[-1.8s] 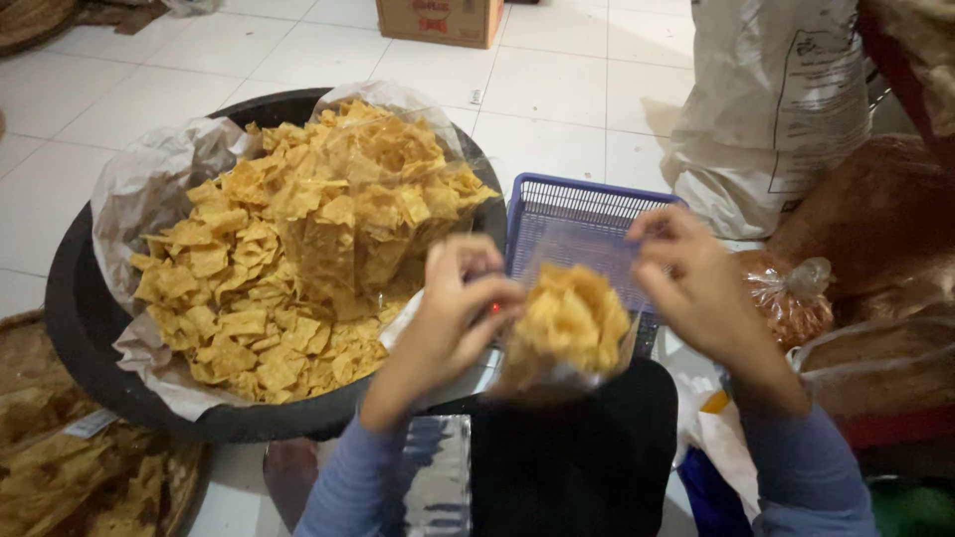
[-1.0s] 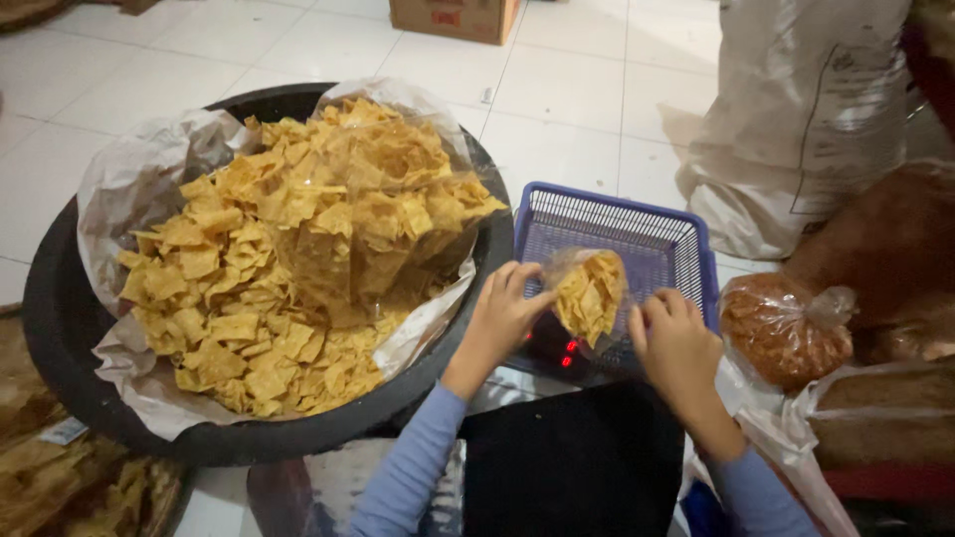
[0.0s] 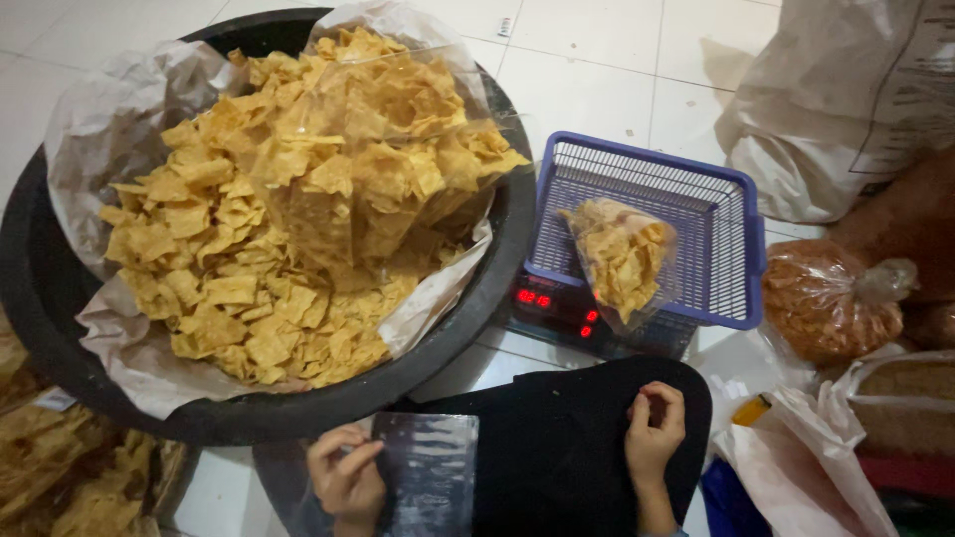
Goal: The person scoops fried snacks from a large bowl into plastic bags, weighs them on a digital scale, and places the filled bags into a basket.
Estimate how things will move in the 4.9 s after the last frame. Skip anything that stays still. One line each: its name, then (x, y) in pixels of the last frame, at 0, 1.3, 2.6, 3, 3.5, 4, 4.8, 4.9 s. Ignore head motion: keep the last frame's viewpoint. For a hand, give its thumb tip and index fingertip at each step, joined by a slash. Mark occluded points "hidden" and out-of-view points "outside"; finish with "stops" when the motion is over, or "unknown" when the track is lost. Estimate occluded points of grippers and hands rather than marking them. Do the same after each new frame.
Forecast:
flat yellow chip: hidden hidden (544, 404) (549, 396) (664, 296) (618, 261) (620, 277) (620, 277)
golden folded chip: hidden hidden (530, 407) (531, 410) (474, 393) (448, 410) (493, 431) (457, 419)
left hand: (368, 439)/(372, 441) (308, 314)/(290, 289) (533, 417)/(534, 390) (533, 416)/(533, 395) (475, 402)/(471, 379) (449, 416)/(445, 398) (488, 436)/(486, 423) (454, 425)/(450, 411)
right hand: (641, 392)/(647, 389) (614, 384)/(619, 378) (568, 422)/(566, 373) (565, 415)/(562, 394) (665, 324)/(670, 312) (640, 265)/(646, 239) (552, 411)/(549, 394) (571, 395)/(569, 382)

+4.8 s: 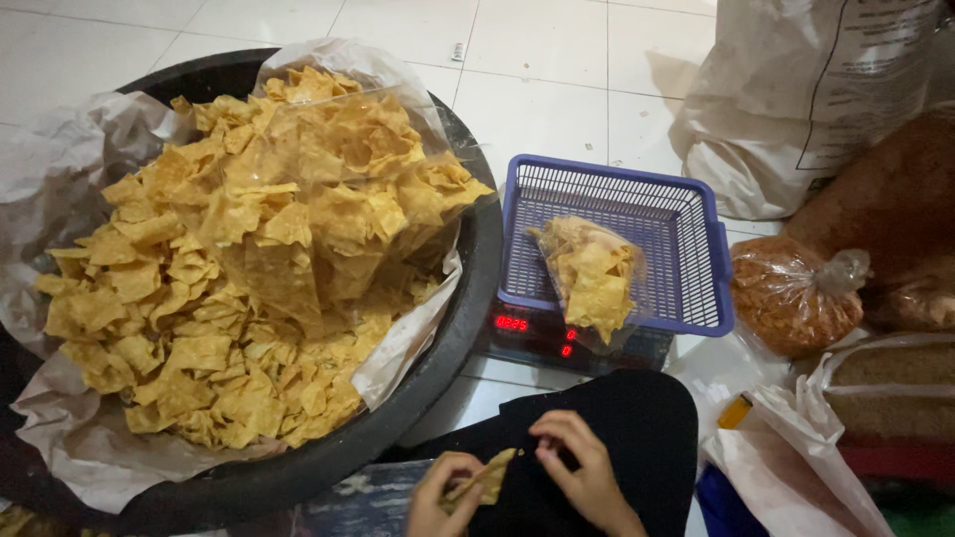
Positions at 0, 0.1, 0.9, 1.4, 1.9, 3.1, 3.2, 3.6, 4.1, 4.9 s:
golden folded chip: (482, 477) (442, 471) (511, 467) hidden hidden hidden hidden hidden hidden hidden
left hand: (477, 483)/(474, 470) (440, 477)/(435, 463) (510, 472)/(504, 457) (277, 378)/(276, 359) (177, 339)/(175, 329) (212, 351)/(215, 348) (188, 362)/(188, 360) (183, 347)/(186, 347) (247, 337)/(248, 335) (266, 368)/(253, 359)
right hand: (541, 451)/(536, 433) (559, 432)/(556, 417) (534, 461)/(531, 447) (533, 444)/(527, 435) (521, 443)/(515, 436) (516, 441)/(509, 434) stops

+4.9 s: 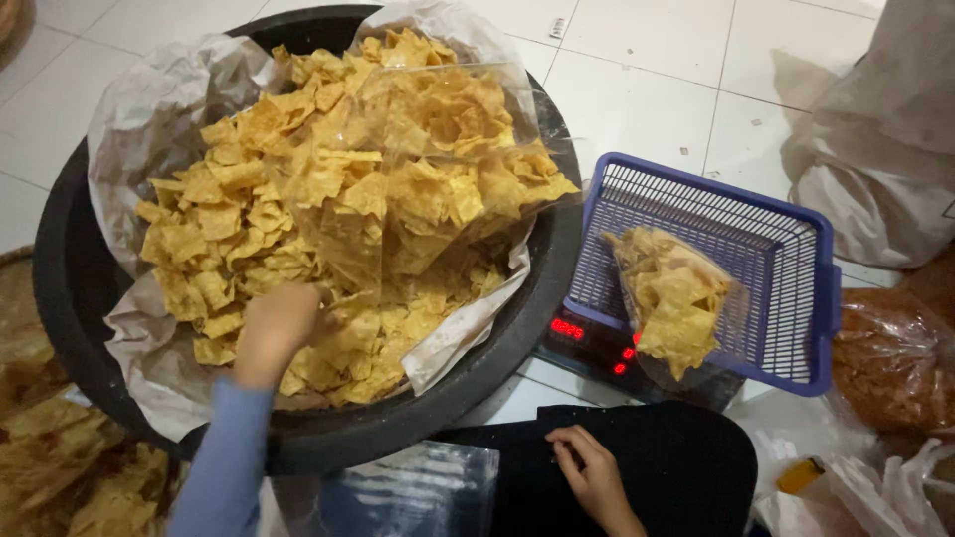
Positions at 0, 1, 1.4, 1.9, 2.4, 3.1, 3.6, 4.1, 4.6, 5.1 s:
square bubbly yellow chip: hidden (614, 354) (701, 331) (715, 308) (711, 313) stops
small rounded yellow chip: hidden (583, 351) (578, 358) (583, 354) (592, 329) (584, 349) (593, 347) (603, 340) (612, 341) (677, 337)
left hand: (335, 323)/(324, 312) (583, 356)/(591, 332) (579, 358)/(582, 347) (581, 358)/(584, 345) (580, 338)/(583, 324) (584, 356)/(585, 341) (577, 341)/(576, 327) (576, 338)/(578, 325) (561, 305)/(562, 296) (529, 268)/(541, 242)
right hand: (558, 446)/(551, 438) (625, 373)/(626, 362) (733, 349)/(730, 343) (686, 347)/(703, 324) (689, 361)/(697, 344) (594, 368)/(600, 348) (605, 368)/(612, 351) (615, 364)/(622, 350) (622, 364)/(627, 352) (687, 365)/(699, 358)

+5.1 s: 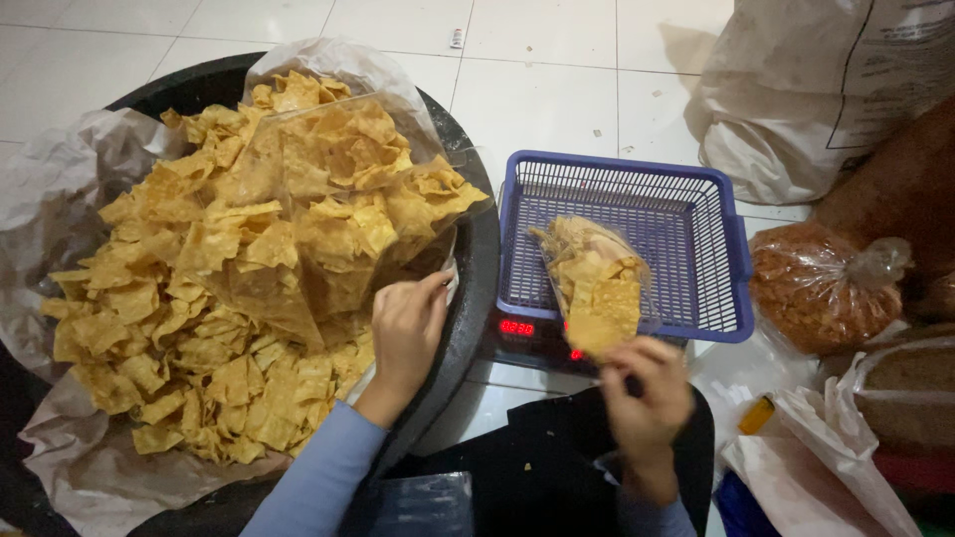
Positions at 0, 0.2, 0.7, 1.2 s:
square bubbly yellow chip: (615, 304) (615, 304) (623, 320) (616, 282)
small rounded yellow chip: (595, 333) (685, 320) (723, 315) (778, 323)
left hand: (443, 293)/(447, 267) (442, 299)/(444, 271) (555, 333)/(533, 314) (558, 263)/(549, 287)
right hand: (611, 358)/(617, 350) (689, 346)/(702, 343) (732, 345)/(747, 335) (784, 352)/(805, 340)

